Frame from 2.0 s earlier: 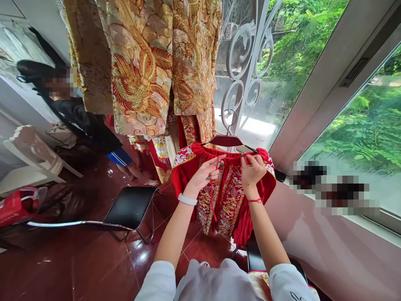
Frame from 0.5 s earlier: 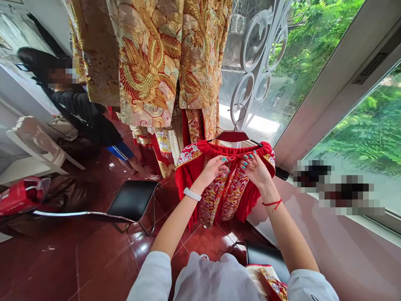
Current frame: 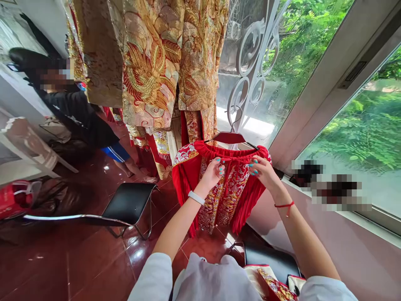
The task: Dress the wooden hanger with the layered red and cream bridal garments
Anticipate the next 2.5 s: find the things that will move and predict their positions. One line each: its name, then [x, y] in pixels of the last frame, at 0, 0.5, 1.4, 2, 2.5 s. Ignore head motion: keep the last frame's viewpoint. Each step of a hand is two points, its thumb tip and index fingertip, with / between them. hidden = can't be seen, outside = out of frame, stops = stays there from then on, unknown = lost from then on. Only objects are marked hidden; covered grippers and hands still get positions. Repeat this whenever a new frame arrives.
left hand: [222, 159]/[219, 163] [216, 162]/[215, 165] [188, 141]/[188, 146] [200, 157]/[193, 145] [192, 144]/[191, 147]
right hand: [251, 161]/[254, 165] [258, 161]/[261, 167] [267, 147]/[264, 148] [268, 157]/[262, 149] [265, 151]/[258, 150]

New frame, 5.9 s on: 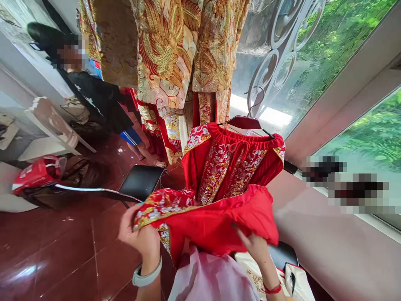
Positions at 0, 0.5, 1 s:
red embroidered jacket: [207, 219] [134, 207] [130, 181]
left hand: [145, 213]/[142, 207] [128, 163]/[136, 156] [148, 133]/[148, 132]
right hand: [239, 229]/[234, 228] [254, 188]/[256, 172] [271, 154]/[270, 146]

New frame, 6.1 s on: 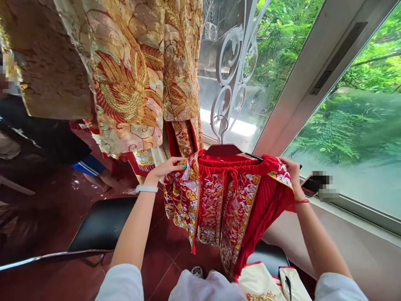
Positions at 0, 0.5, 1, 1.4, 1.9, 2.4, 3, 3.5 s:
red embroidered jacket: [187, 196] [198, 186] [215, 194] [209, 196] [206, 185] [205, 186] [211, 181] [212, 178]
left hand: [188, 168]/[191, 163] [188, 169]/[189, 153] [179, 168]/[177, 158] [187, 172]/[176, 162] [207, 199]/[203, 185] [216, 201]/[214, 187] [196, 228]/[190, 226] [199, 232]/[196, 234]
right hand: [270, 164]/[270, 165] [284, 168]/[285, 161] [239, 207]/[238, 193] [234, 202]/[236, 185] [236, 202]/[235, 185] [223, 209]/[223, 191] [228, 222]/[229, 221] [219, 231]/[219, 228]

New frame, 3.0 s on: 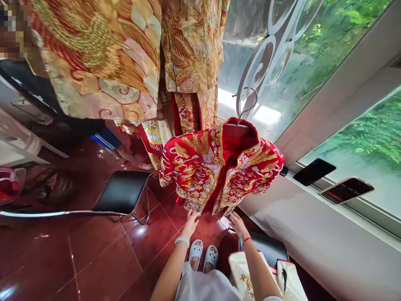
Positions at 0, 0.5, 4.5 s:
red embroidered jacket: [219, 170] [221, 167] [216, 177]
left hand: [199, 213]/[193, 210] [201, 218]/[197, 219] [208, 233]/[204, 232]
right hand: [231, 214]/[232, 213] [221, 220]/[221, 217] [280, 205]/[295, 197]

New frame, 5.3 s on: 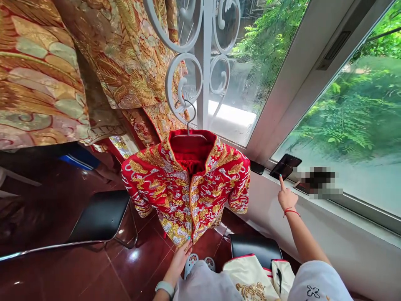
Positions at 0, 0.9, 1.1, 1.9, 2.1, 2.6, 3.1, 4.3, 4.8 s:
red embroidered jacket: [189, 188] [191, 185] [192, 185] [194, 184] [194, 183] [196, 183] [195, 183] [198, 181] [199, 182]
right hand: [283, 191]/[284, 176] [282, 191]/[283, 177] [282, 190]/[284, 177] [278, 190]/[284, 178] [278, 189]/[284, 178] [278, 189]/[284, 178] [279, 190]/[284, 178] [198, 233]/[200, 231] [193, 240]/[197, 236]

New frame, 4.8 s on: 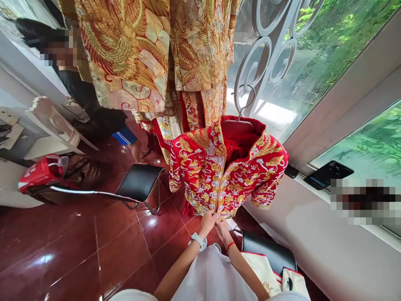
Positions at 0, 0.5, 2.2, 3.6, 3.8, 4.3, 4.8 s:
left hand: [217, 214]/[214, 219] [216, 218]/[212, 224] [220, 200]/[218, 209] [226, 186]/[223, 194] [232, 169]/[228, 178] [237, 148]/[234, 159] [174, 137]/[173, 133]

